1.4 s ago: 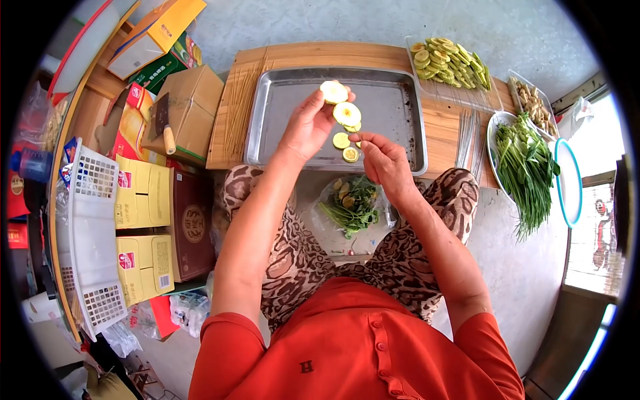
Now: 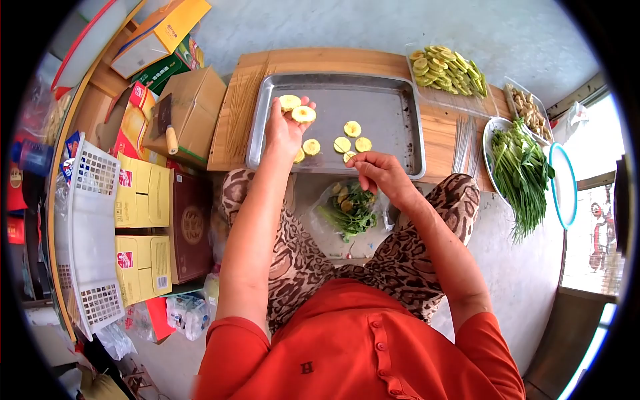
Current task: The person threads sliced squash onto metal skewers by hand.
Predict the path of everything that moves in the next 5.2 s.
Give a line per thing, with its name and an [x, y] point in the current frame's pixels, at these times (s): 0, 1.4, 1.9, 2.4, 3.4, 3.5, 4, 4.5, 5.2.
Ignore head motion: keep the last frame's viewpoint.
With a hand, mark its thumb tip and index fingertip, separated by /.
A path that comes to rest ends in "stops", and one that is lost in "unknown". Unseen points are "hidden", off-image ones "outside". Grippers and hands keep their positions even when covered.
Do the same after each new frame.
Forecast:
metal skewer loaded with two squash slices: [304, 115] [479, 61] hidden hidden hidden hidden hidden hidden hidden
thin metal skewer: hidden hidden hidden hidden [477, 156] [475, 156] [473, 156] [470, 150] [348, 152]
left hand: [275, 100]/[295, 99] [307, 92]/[319, 96] [315, 94]/[327, 97] [319, 101]/[329, 103] [322, 103]/[331, 103] [321, 104]/[331, 104] [319, 104]/[329, 104] [323, 106]/[332, 106] [320, 109]/[330, 110]
right hand: [359, 163]/[349, 168] [489, 78]/[486, 80] [498, 110]/[498, 117] [460, 162]/[467, 165] [477, 162]/[479, 168] [473, 163]/[473, 167] [470, 168]/[470, 172] [472, 159]/[470, 164] [361, 173]/[359, 175]

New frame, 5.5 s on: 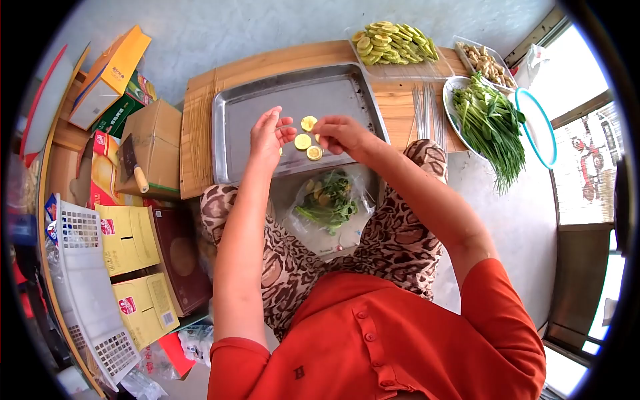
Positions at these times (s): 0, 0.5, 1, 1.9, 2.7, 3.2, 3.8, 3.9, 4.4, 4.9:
thin metal skewer: [304, 130] [341, 100] [336, 102] hidden hidden [306, 126] [304, 121] [302, 121] [301, 121] [312, 113]
round pale squash slice: [309, 123] [310, 123] [303, 108] [272, 95] [274, 96] [276, 93] [288, 95] [284, 93] [279, 91] [305, 99]
left hand: [277, 112]/[283, 109] [306, 126]/[310, 110] [306, 106]/[304, 101] [261, 93]/[277, 89] [263, 93]/[279, 88] [264, 91]/[279, 86] [275, 92]/[290, 88] [271, 91]/[286, 85] [267, 90]/[281, 84] [288, 95]/[306, 90]
right hand: [317, 132]/[316, 137] [352, 100]/[350, 104] [349, 104]/[345, 109] unknown

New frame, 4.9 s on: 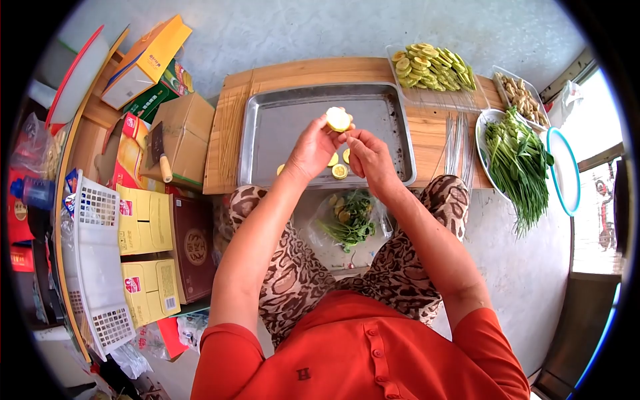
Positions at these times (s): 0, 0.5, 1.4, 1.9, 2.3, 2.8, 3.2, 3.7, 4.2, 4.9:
thin metal skewer: [343, 135] [340, 120] [329, 134] [332, 132] [336, 126] [366, 120] [372, 129] [353, 146] [342, 149] [342, 149]
round pale squash slice: [338, 119] [341, 120] [303, 105] [316, 109] [332, 119] [366, 114] [370, 121] [349, 141] [338, 144] [338, 143]
round yellow squash slice: [332, 159] [332, 159] [332, 159] [332, 159] [332, 159] [332, 159] [331, 160] [310, 110] stops
left hand: [321, 113]/[340, 110] [327, 118]/[343, 106] [285, 103]/[305, 93] [299, 107]/[318, 97] [320, 117]/[336, 107] [333, 122]/[338, 117] [326, 163]/[336, 150] [296, 105]/[306, 99] [293, 106]/[305, 102] [299, 107]/[308, 101]
right hand: [351, 139]/[341, 143] [350, 143]/[342, 148] [347, 155]/[340, 158] [347, 150]/[339, 153] [350, 147]/[343, 151] [370, 134]/[363, 135] [379, 141]/[370, 143] [365, 158]/[356, 163] [352, 161]/[343, 167] [352, 161]/[344, 167]

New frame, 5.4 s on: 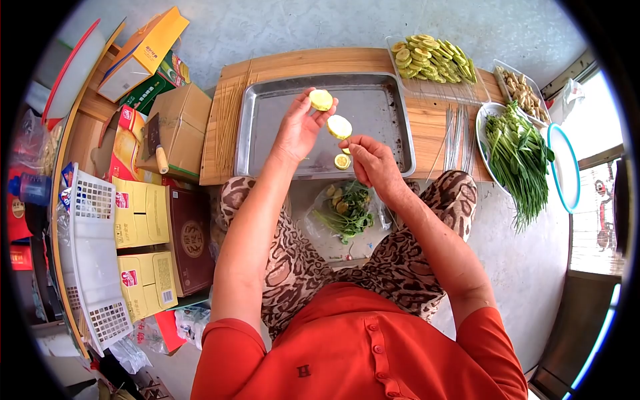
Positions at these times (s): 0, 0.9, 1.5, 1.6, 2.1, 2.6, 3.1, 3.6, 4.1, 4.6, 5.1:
thin metal skewer: [342, 132] [335, 126] [327, 130] [326, 130] [322, 131] [324, 132] [316, 136] [314, 131] [314, 134] [430, 61] [451, 50]
round pale squash slice: [339, 127] [332, 120] [324, 125] [323, 126] [318, 127] [320, 127] [313, 129] [309, 125] [301, 116] [422, 43] [445, 41]
round yellow squash slice: [321, 100] [316, 97] [307, 103] [307, 102] [299, 104] [304, 108] [296, 110] [294, 103] [285, 98] [414, 24] [434, 40]
left hand: [307, 97]/[316, 90] [298, 94]/[325, 89] [288, 95]/[323, 89] [288, 94]/[322, 89] [279, 96]/[311, 90] [287, 101]/[316, 97] [281, 103]/[309, 101] [273, 95]/[307, 90] [264, 97]/[289, 90] [288, 93]/[304, 92] [302, 90]/[321, 93]
right hand: [353, 145]/[342, 149] [344, 141]/[336, 143] [337, 148]/[329, 146] [337, 146]/[328, 145] [335, 150]/[325, 146] [338, 149]/[332, 144] [331, 155]/[326, 154] [334, 160]/[330, 161] [344, 168]/[339, 167] [443, 95]/[437, 96] [456, 62]/[456, 66]

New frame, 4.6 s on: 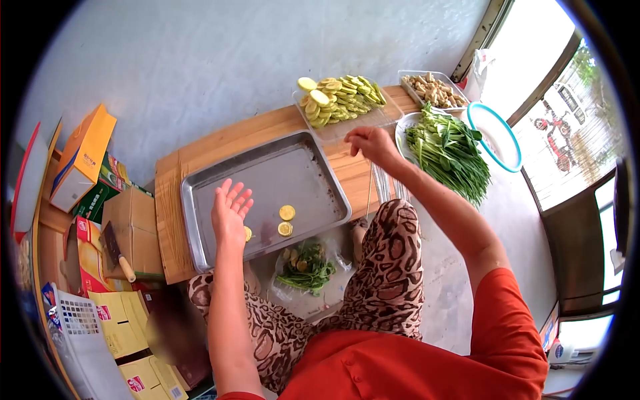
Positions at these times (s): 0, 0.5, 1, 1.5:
thin metal skewer: [331, 112] [352, 86] hidden hidden
round pale squash slice: [319, 98] [344, 80] hidden hidden
round yellow squash slice: [307, 84] [333, 85] hidden hidden
left hand: [216, 189]/[230, 181] [226, 182]/[244, 178] [222, 187]/[240, 183] [234, 188]/[249, 185]
right hand: [351, 140]/[347, 142] [359, 96]/[361, 99] [388, 123]/[391, 128] [390, 180]/[394, 178]

